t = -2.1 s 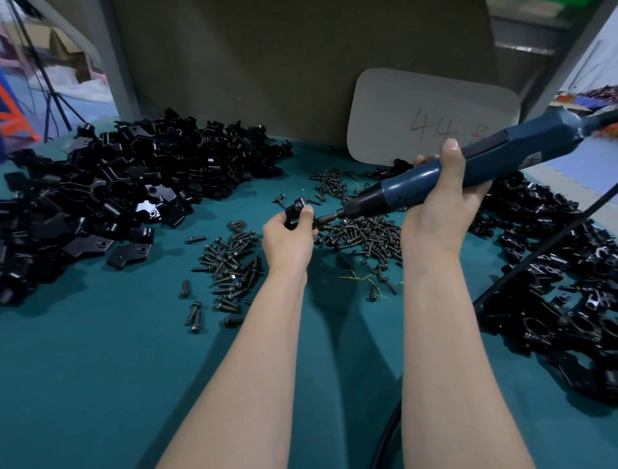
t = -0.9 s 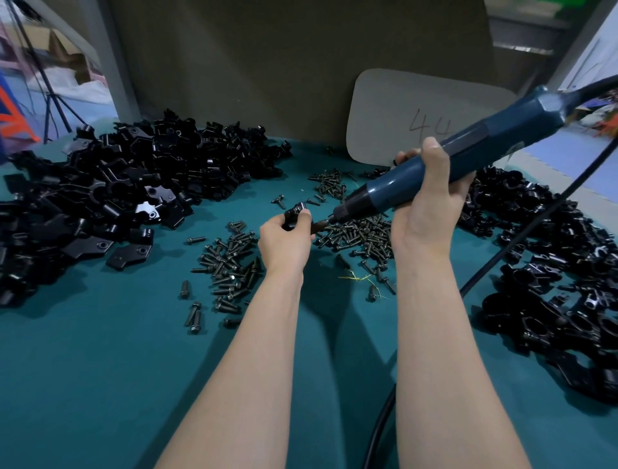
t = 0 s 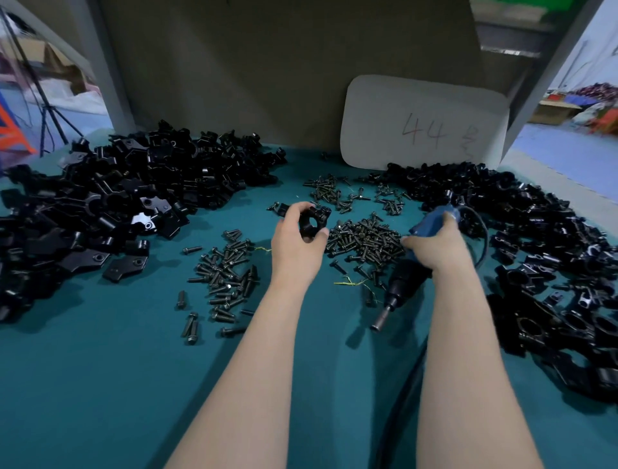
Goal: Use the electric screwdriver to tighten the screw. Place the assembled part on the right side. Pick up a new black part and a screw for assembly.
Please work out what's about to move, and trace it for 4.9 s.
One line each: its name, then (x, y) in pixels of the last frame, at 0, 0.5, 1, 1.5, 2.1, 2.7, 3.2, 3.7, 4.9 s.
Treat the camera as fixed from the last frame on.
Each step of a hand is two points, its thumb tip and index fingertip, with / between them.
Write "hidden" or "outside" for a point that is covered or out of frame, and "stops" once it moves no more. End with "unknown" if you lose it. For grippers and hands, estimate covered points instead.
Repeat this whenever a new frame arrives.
blue electric screwdriver: (417, 256) (417, 275) (474, 233) stops
black ring clamp assembly: (309, 219) (349, 221) (559, 254) (530, 236) hidden hidden hidden hidden hidden
black clamp bracket: hidden hidden hidden hidden hidden (288, 174) (458, 198) (457, 208) (452, 201)
left hand: (324, 225)/(316, 203) (358, 225)/(356, 203) (552, 265)/(567, 238) (502, 244)/(521, 236) (177, 184)/(178, 179) (269, 160)/(271, 167) (450, 213)/(466, 202) (459, 210)/(465, 205) (450, 193)/(455, 197)
right hand: (401, 237)/(446, 211) (406, 249)/(446, 236) (587, 253)/(583, 242) (553, 238)/(545, 225) (230, 204)/(219, 195) (299, 163)/(298, 166) (488, 208)/(480, 191) (479, 250)/(484, 252) (471, 245)/(485, 246)

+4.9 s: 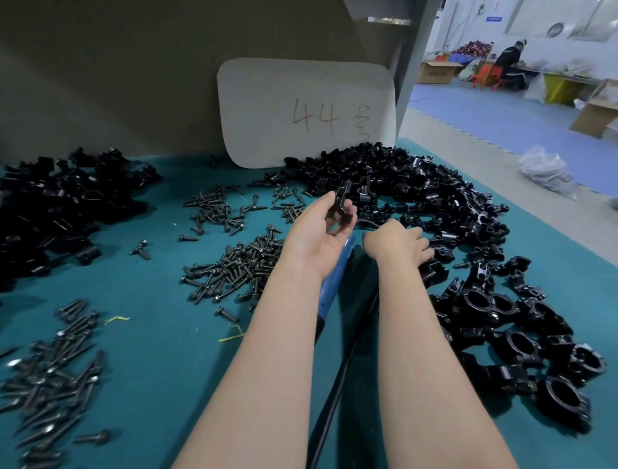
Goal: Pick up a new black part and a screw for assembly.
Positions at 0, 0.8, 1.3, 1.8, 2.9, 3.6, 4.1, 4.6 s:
black clamp bracket: (341, 204) (336, 197) (334, 210) (252, 226) (188, 254) (178, 254) stops
small black clamp cap: hidden hidden hidden (309, 222) (200, 253) (213, 239) (203, 248) (190, 250)
left hand: (336, 196)/(344, 199) (339, 182)/(342, 194) (332, 199)/(337, 199) (245, 223)/(240, 203) (211, 259)/(191, 235) (206, 247)/(183, 233) (177, 238)/(177, 237) (186, 249)/(170, 235)
right hand: (375, 240)/(390, 236) (369, 236)/(390, 236) (383, 217)/(401, 222) (314, 196)/(305, 197) (189, 252)/(200, 233) (218, 224)/(210, 228) (208, 245)/(194, 250) (191, 240)/(185, 251)

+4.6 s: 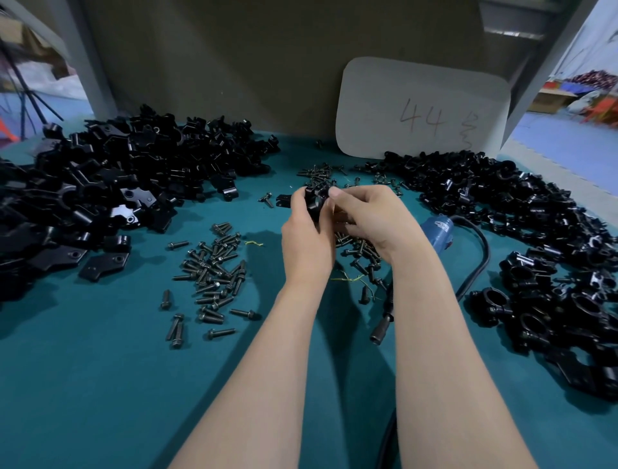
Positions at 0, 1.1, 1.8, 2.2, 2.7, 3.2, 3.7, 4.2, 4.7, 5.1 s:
black clamp bracket: (309, 201) (311, 204) (308, 210) (300, 206) (310, 214) (312, 215) (309, 215) (306, 214) (301, 212) (296, 208)
small black clamp cap: (325, 199) (326, 204) (322, 207) (308, 209) (320, 212) (321, 215) (318, 215) (315, 216) (309, 210) (307, 213)
dark metal screw: hidden hidden hidden hidden (338, 194) (330, 204) (322, 201) (317, 201) (310, 198) hidden
left hand: (323, 197)/(307, 186) (331, 211)/(310, 190) (325, 199)/(315, 199) (308, 197)/(312, 206) (325, 202)/(320, 212) (331, 202)/(319, 214) (324, 203)/(308, 212) (322, 202)/(308, 217) (314, 201)/(308, 211) (304, 199)/(304, 205)
right hand: (329, 191)/(321, 199) (319, 204)/(330, 193) (336, 195)/(337, 199) (349, 255)/(348, 249) (347, 184)/(342, 182) (333, 202)/(330, 198) (325, 196)/(323, 193) (318, 192)/(323, 197) (332, 205)/(342, 215) (332, 224)/(323, 222)

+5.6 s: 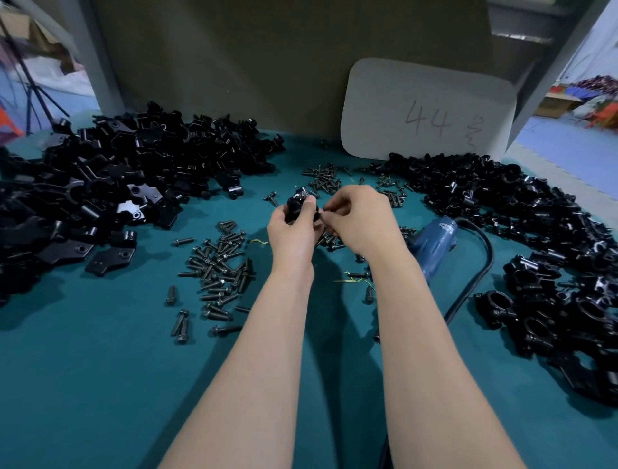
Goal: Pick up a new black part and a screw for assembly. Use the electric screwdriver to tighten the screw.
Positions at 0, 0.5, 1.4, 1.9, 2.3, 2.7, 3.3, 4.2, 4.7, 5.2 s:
blue electric screwdriver: (425, 257) (425, 257) (425, 257) (425, 257) (421, 267) (428, 220) (412, 208) (438, 218) (444, 223) (443, 220)
black clamp bracket: (299, 206) (291, 208) (301, 210) (296, 210) (300, 211) (300, 211) (287, 210) (299, 214) (304, 212) (306, 215)
small black clamp cap: (311, 209) (300, 205) (310, 207) (310, 217) (313, 218) (314, 216) (295, 208) (309, 213) (315, 214) (315, 217)
dark metal screw: (321, 212) (321, 214) (322, 219) (319, 221) (322, 222) (323, 222) (312, 227) hidden hidden hidden
left hand: (310, 197)/(307, 202) (309, 197)/(301, 199) (313, 204)/(308, 209) (305, 201)/(305, 210) (309, 201)/(310, 212) (310, 200)/(311, 212) (297, 202)/(293, 211) (312, 207)/(304, 216) (317, 213)/(305, 216) (319, 216)/(307, 220)
right hand: (324, 212)/(323, 211) (316, 201)/(320, 228) (328, 221)/(323, 218) (381, 216)/(412, 211) (391, 248)/(435, 230) (419, 197)/(432, 197) (418, 180)/(415, 191) (472, 179)/(458, 197) (469, 188)/(460, 209) (461, 192)/(459, 208)

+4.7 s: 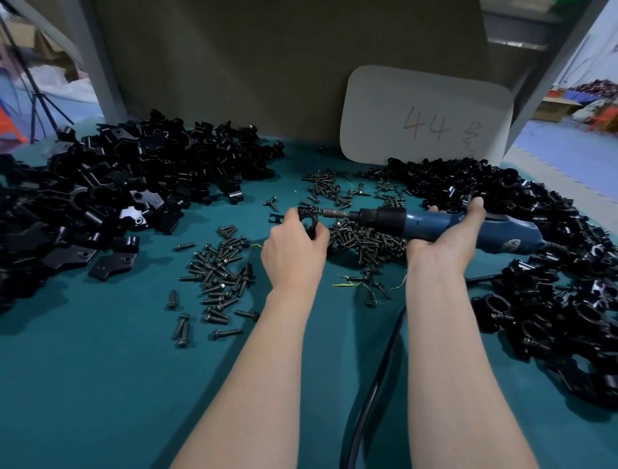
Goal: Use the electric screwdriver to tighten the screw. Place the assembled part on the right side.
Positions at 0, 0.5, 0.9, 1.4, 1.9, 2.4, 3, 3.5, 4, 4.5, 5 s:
blue electric screwdriver: (439, 227) (438, 225) (434, 223) (428, 220) (424, 211) (426, 213) (442, 204) (391, 244) (396, 244) stops
black clamp bracket: (303, 217) (305, 220) (304, 221) (300, 220) (296, 221) (298, 222) (288, 214) (285, 210) (297, 210) (284, 209) (293, 216)
small black clamp cap: (314, 219) (315, 222) (314, 223) (309, 222) (305, 222) (306, 224) (301, 221) (294, 217) (305, 216) (297, 215) (301, 219)
dark metal screw: (320, 211) (318, 215) (316, 216) (311, 214) (304, 214) (306, 216) hidden hidden hidden hidden hidden
dark metal screw: hidden hidden hidden hidden hidden hidden hidden hidden hidden (316, 226) (317, 207)
left hand: (316, 218)/(304, 221) (318, 221)/(306, 225) (316, 222)/(304, 228) (312, 220)/(302, 225) (306, 222)/(297, 229) (311, 221)/(298, 226) (297, 207)/(297, 213) (289, 203)/(293, 210) (299, 201)/(300, 208) (294, 201)/(297, 207) (295, 201)/(299, 213)
right hand: (465, 193)/(457, 213) (458, 197)/(456, 213) (453, 196)/(452, 210) (449, 192)/(447, 207) (444, 183)/(447, 195) (453, 176)/(441, 187) (469, 168)/(457, 179) (378, 224)/(425, 216) (330, 215)/(339, 210) (327, 213)/(322, 209) (322, 207)/(318, 205)

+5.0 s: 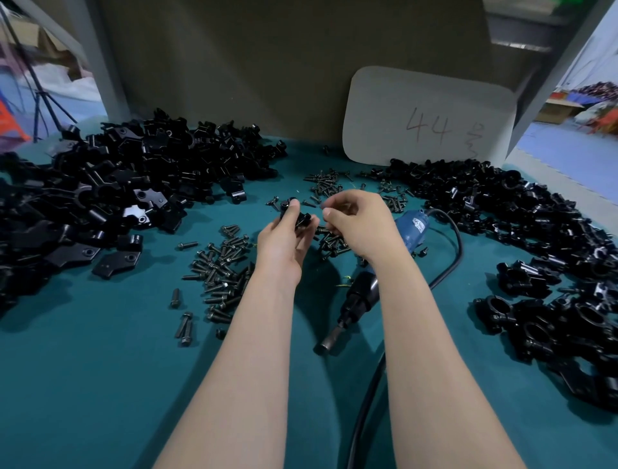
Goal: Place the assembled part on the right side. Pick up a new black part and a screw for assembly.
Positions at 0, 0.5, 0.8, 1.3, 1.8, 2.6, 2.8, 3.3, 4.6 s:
blue electric screwdriver: (375, 273) (375, 273) (375, 273) (375, 273) (375, 273) (375, 273) (375, 273) (375, 273) (430, 224)
black clamp bracket: (295, 216) (305, 206) (310, 208) (302, 209) (304, 205) (308, 208) (304, 209) (302, 210) (289, 217)
small black clamp cap: (304, 219) (312, 210) (320, 211) (313, 214) (314, 202) (316, 206) (313, 206) (315, 212) (297, 215)
dark metal screw: (320, 207) (322, 213) (326, 217) (327, 211) (326, 216) (326, 217) (327, 217) (323, 214) (311, 229)
left hand: (298, 201)/(302, 213) (295, 207)/(306, 205) (308, 201)/(319, 205) (310, 206)/(313, 208) (318, 206)/(320, 201) (322, 201)/(312, 195) (318, 201)/(312, 198) (311, 203)/(312, 204) (300, 212)/(300, 213)
right hand: (325, 208)/(321, 205) (304, 221)/(313, 208) (325, 216)/(324, 206) (337, 208)/(333, 204) (332, 210)/(330, 209) (333, 204)/(333, 232) (329, 206)/(333, 218) (342, 200)/(362, 202) (454, 191)/(444, 208)

